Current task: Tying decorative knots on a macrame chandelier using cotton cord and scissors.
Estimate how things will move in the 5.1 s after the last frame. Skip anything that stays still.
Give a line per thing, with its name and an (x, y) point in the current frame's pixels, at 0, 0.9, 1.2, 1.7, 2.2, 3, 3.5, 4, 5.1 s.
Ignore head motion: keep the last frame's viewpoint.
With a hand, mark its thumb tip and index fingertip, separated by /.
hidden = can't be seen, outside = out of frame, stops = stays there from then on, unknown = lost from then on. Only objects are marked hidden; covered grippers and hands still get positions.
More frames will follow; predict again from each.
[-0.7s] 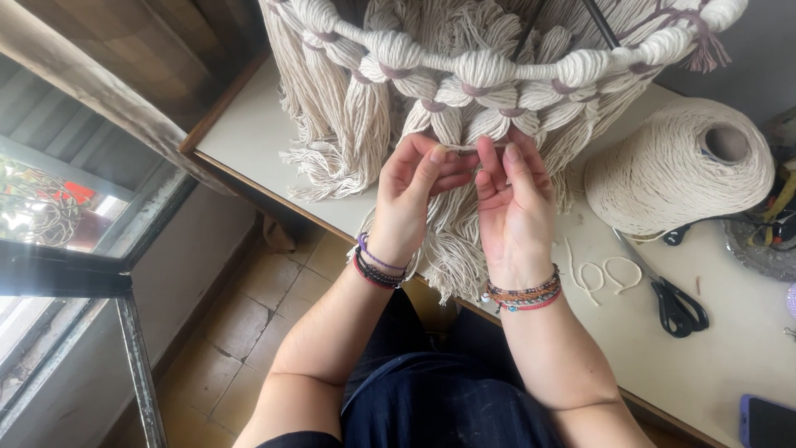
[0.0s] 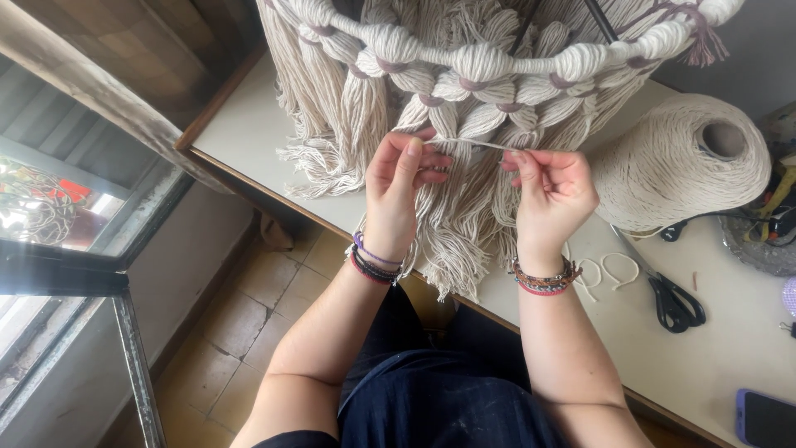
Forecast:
left hand: (412, 142)/(423, 153) (411, 144)/(425, 152) (406, 147)/(419, 149) (413, 151)/(409, 153) (448, 158)/(450, 171) (425, 162)/(418, 159) (458, 178)/(439, 171) (450, 173)/(437, 166) (431, 134)/(433, 139)
right hand: (517, 149)/(529, 156) (553, 136)/(552, 147) (556, 136)/(554, 151) (569, 123)/(543, 155) (480, 153)/(501, 156) (531, 171)/(527, 203) (501, 151)/(511, 180) (487, 160)/(516, 158) (492, 153)/(479, 163)

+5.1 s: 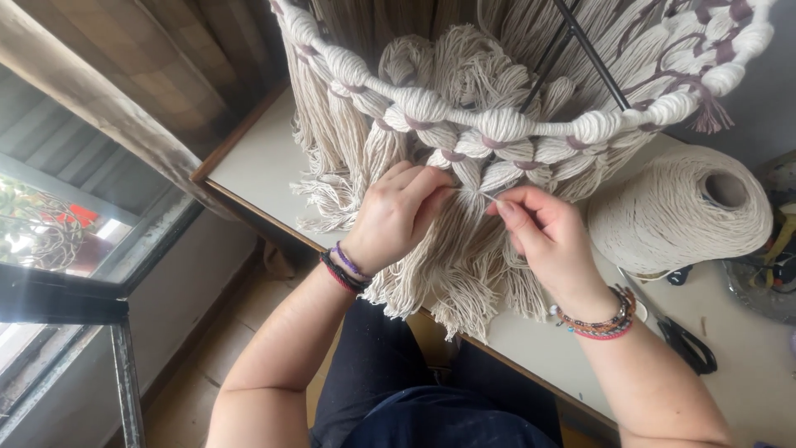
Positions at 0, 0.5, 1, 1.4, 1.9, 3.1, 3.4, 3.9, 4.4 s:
short white cotton cord: (475, 192) (476, 198) (496, 204) (493, 202) (490, 214) (493, 211) (494, 210) (491, 210) (485, 213)
left hand: (449, 189)/(449, 192) (458, 235)/(453, 241) (502, 196)/(489, 191) (499, 194)/(480, 192) (493, 216)/(506, 188) (478, 193)/(501, 181) (487, 211)/(488, 196) (484, 211)/(475, 199) (471, 225)/(474, 193)
right hand: (505, 205)/(492, 213) (493, 196)/(482, 195) (498, 200)/(486, 202) (498, 204)/(488, 207) (500, 208)/(490, 206) (502, 211)/(496, 207) (510, 210)/(500, 210) (505, 212)/(494, 215) (498, 208)/(488, 210)

